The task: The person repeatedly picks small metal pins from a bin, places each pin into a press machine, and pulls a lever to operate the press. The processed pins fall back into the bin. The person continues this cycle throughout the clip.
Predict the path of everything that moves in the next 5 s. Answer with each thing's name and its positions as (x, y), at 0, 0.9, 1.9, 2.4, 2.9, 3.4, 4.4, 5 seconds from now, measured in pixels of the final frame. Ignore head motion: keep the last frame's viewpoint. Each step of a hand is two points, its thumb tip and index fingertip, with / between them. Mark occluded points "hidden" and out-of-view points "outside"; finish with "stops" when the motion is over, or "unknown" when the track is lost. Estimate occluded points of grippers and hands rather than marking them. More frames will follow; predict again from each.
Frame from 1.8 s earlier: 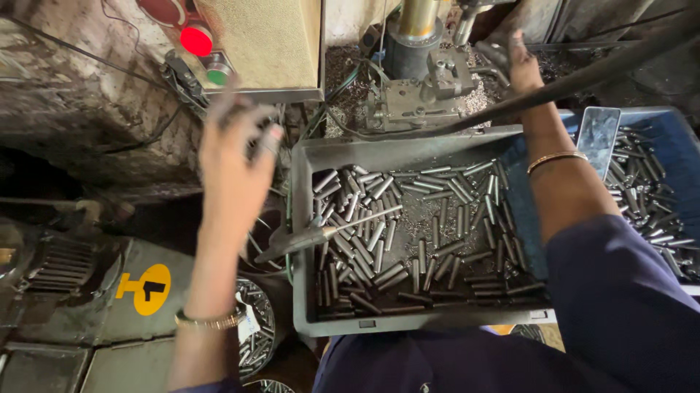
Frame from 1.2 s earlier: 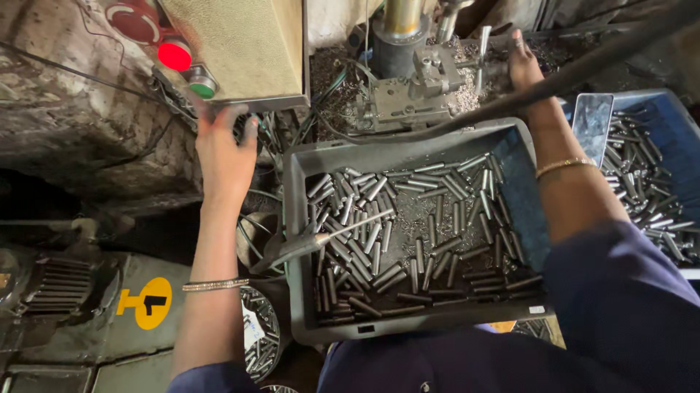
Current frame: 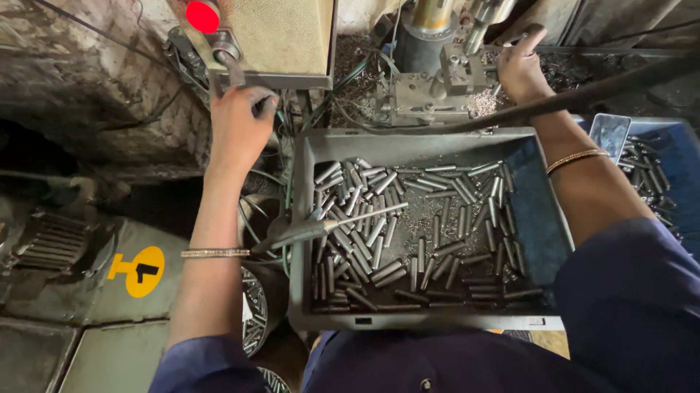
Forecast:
steel T-bar clamp lever: (505, 55) (505, 95) (505, 95) (505, 95) (505, 95) (512, 63) (508, 75) (504, 68)
left hand: (274, 101)/(272, 98) (408, 257)/(390, 250) (406, 199)/(376, 160) (405, 198)/(398, 192) (404, 226)/(401, 210) (405, 231)/(408, 216) (414, 239)/(415, 213) (413, 240)/(413, 214)
right hand: (503, 37)/(526, 13) (540, 215)/(542, 200) (515, 230)/(515, 219) (516, 233)/(517, 224) (526, 130)/(521, 113) (545, 29)/(531, 26) (505, 40)/(502, 36) (500, 48)/(498, 31)

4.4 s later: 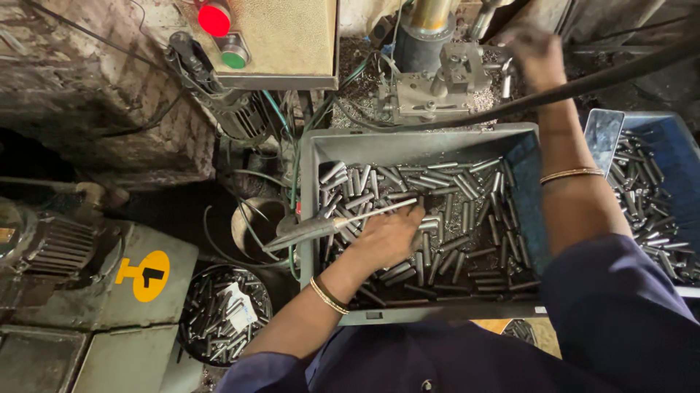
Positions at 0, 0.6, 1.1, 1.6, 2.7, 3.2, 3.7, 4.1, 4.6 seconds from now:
steel T-bar clamp lever: (507, 72) (503, 65) (514, 57) (514, 57) (514, 57) (509, 65) (508, 67) (520, 68) (514, 65)
small steel pin: (456, 61) (456, 61) (536, 192) (618, 328) hidden hidden hidden hidden hidden
small steel pin: (429, 221) (428, 220) (425, 219) (426, 213) (469, 59) (454, 60) stops
left hand: (418, 236)/(418, 210) (417, 237)/(416, 212) (414, 237)/(412, 216) (432, 231)/(428, 212) (411, 238)/(421, 225) (424, 241)/(428, 227) (288, 82)/(280, 68) (288, 92)/(275, 76) (290, 97)/(286, 90)
right hand: (501, 39)/(498, 35) (497, 47)/(494, 31) (492, 110)/(485, 105) (650, 308)/(649, 293) (476, 55)/(489, 48) (502, 53)/(499, 40) (552, 29)/(531, 38) (540, 34)/(527, 37) (521, 44)/(518, 45)

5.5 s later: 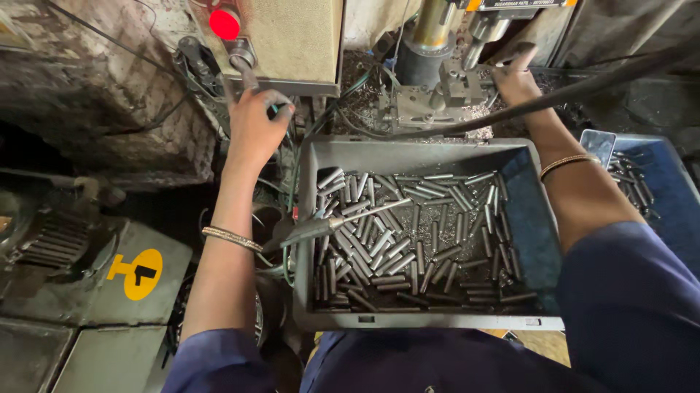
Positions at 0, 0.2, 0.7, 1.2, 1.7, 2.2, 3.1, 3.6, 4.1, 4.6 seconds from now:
long thin file with grey handle: (335, 223) (335, 223) (335, 223) (337, 211) (458, 333) (467, 176) (341, 198) (336, 210) stops
left hand: (292, 109)/(288, 105) (291, 111)/(286, 104) (289, 274)/(267, 220) (290, 233)/(276, 208) outside/(358, 303) (429, 201)/(378, 197) (293, 229)/(287, 199) (271, 239)/(245, 183) (335, 249)/(337, 227) (422, 281)/(434, 272)
right hand: (487, 66)/(492, 66) (487, 62)/(530, 39) (540, 235)/(546, 219) (512, 254)/(511, 242) (499, 254)/(502, 243) (495, 255)/(499, 246) (500, 263)/(501, 250) (506, 73)/(509, 57) (540, 34)/(521, 33) (545, 71)/(522, 80)

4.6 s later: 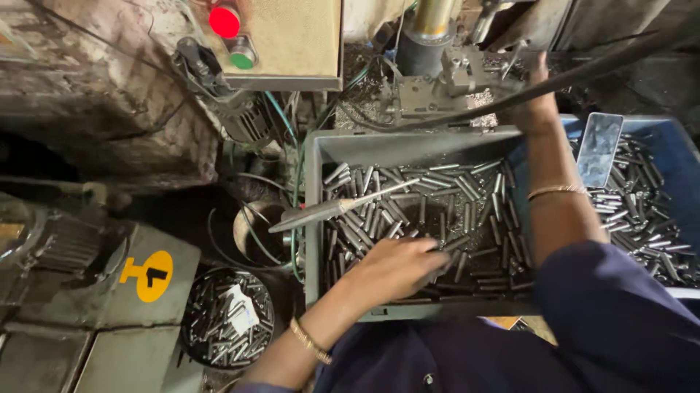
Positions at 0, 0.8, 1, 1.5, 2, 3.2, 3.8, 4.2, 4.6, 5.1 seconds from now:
small steel pin: hidden (411, 236) (408, 238) hidden hidden (464, 59) (455, 63) stops
left hand: (431, 272)/(443, 262) (405, 255)/(412, 252) (408, 266)/(412, 251) (397, 257)/(412, 241) (410, 258)/(410, 240) (409, 239)/(432, 215) (302, 117)/(295, 96) (289, 97)/(281, 82) (292, 102)/(285, 92) (289, 112)/(285, 106)
right hand: (548, 55)/(525, 65) (474, 65)/(479, 57) (468, 53)/(476, 50) (614, 216)/(601, 215) (648, 262)/(649, 256) (477, 59)/(492, 51) (524, 31)/(516, 34) (539, 26)/(531, 37) (544, 41)/(531, 47) (487, 49)/(526, 32)

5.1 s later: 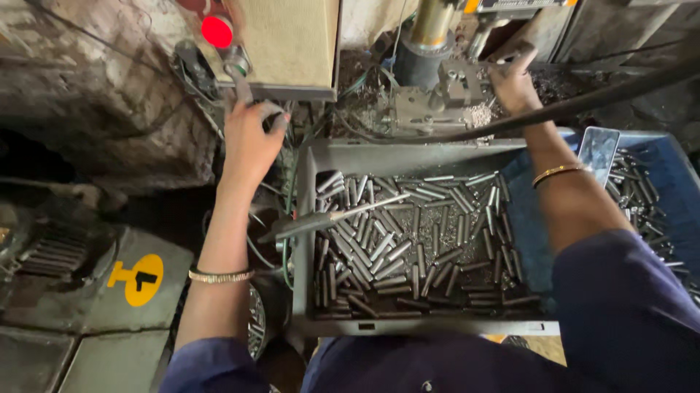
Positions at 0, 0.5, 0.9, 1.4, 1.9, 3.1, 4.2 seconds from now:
steel T-bar clamp lever: (498, 74) (506, 76) (496, 98) (496, 98) (496, 98) (508, 72) (503, 73)
left hand: (285, 118)/(281, 112) (279, 117)/(273, 108) (377, 254)/(381, 241) (382, 244)/(373, 231) (385, 261)/(386, 245) (396, 249)/(393, 248) (396, 248)/(400, 245)
right hand: (485, 60)/(524, 45) (483, 70)/(495, 50) (525, 190)/(534, 171) (505, 220)/(505, 210) (502, 219)/(502, 208) (517, 52)/(516, 50) (561, 57)/(544, 63)

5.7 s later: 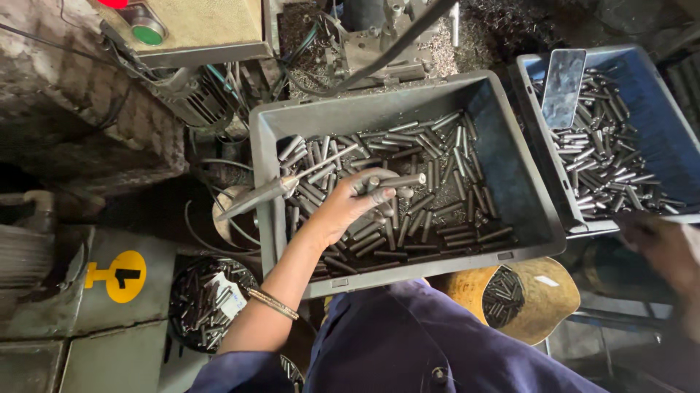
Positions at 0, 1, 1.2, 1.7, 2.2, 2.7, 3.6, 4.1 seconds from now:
steel T-bar clamp lever: (455, 24) (455, 24) (455, 24) (474, 6) (469, 2) (474, 7) (455, 13) outside
small steel pin: (402, 181) (432, 8) (418, 14) (407, 15) (407, 15) (407, 15) (407, 15) hidden
small steel pin: (398, 192) (393, 186) (394, 190) (279, 172) (206, 87) (212, 91) (204, 81) (213, 168)
left hand: (391, 191)/(398, 185) (403, 192)/(403, 179) (399, 198)/(403, 181) (290, 147)/(285, 121) (221, 78)/(212, 67) (228, 84)/(221, 72) (223, 74)/(222, 70) (250, 152)/(256, 140)
right hand: (615, 226)/(614, 212) (435, 10)/outside (424, 12)/(423, 5) outside/(468, 0) outside outside outside (485, 47)/(508, 7)

